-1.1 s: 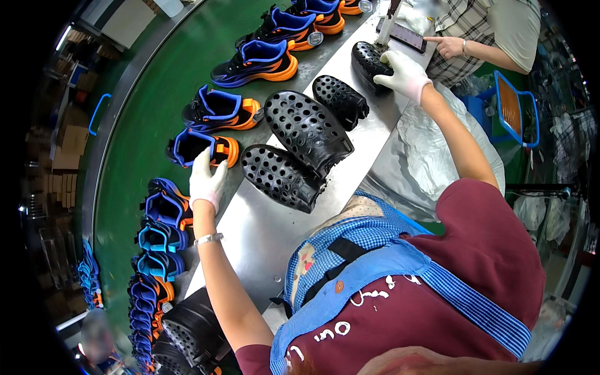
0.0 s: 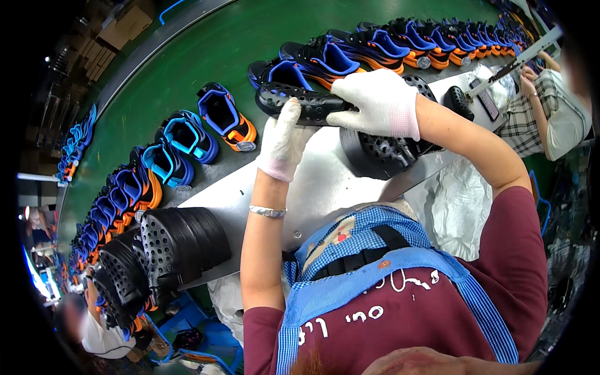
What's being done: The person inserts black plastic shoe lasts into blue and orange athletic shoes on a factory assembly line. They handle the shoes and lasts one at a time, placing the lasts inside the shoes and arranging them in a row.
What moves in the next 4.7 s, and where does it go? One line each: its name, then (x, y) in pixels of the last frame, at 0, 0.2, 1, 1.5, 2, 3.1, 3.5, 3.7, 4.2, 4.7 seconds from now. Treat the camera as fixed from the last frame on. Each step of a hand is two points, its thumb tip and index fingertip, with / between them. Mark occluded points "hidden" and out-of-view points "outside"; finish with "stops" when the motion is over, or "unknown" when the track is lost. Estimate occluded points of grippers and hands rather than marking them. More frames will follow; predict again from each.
black, blue and orange athletic shoe: (280, 76) (280, 76) (274, 87) (275, 92) (257, 102) (245, 104) stops
black, blue and orange athletic shoe: (323, 62) (323, 62) (323, 62) (323, 62) (323, 62) (323, 62) (323, 62) (323, 62) (323, 62) (305, 82)
black perforated plastic shoe last: (302, 104) (305, 92) hidden hidden hidden hidden hidden hidden hidden hidden
black perforated plastic shoe last: hidden hidden hidden hidden hidden (432, 113) (453, 96) (432, 77) (316, 101) (329, 69)
left hand: (292, 102)/(304, 95) (312, 110)/(305, 102) (319, 112)/(307, 113) (316, 116)/(307, 121) (282, 119)/(270, 113) (298, 122)/(288, 102) (304, 115)/(292, 97) (337, 84)/(327, 67) (288, 71)/(301, 69) (338, 109)/(323, 83)
right hand: (334, 117)/(348, 102) (334, 100)/(350, 88) (279, 92)/(281, 88) (287, 89)/(287, 86) (374, 51)/(375, 46) (440, 131)/(446, 118) (461, 119)/(470, 107) (456, 109)/(462, 85) (345, 113)/(352, 94) (342, 64)/(354, 54)

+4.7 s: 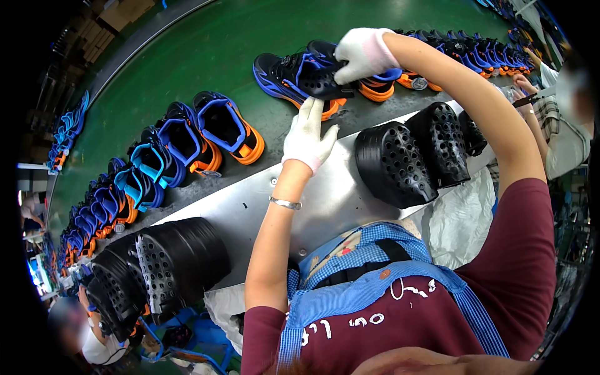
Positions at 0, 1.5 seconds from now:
black, blue and orange athletic shoe: (296, 82) (264, 103)
left hand: (332, 128)/(317, 98) (285, 123)/(271, 113)
right hand: (341, 80)/(354, 67) (478, 119)/(479, 116)

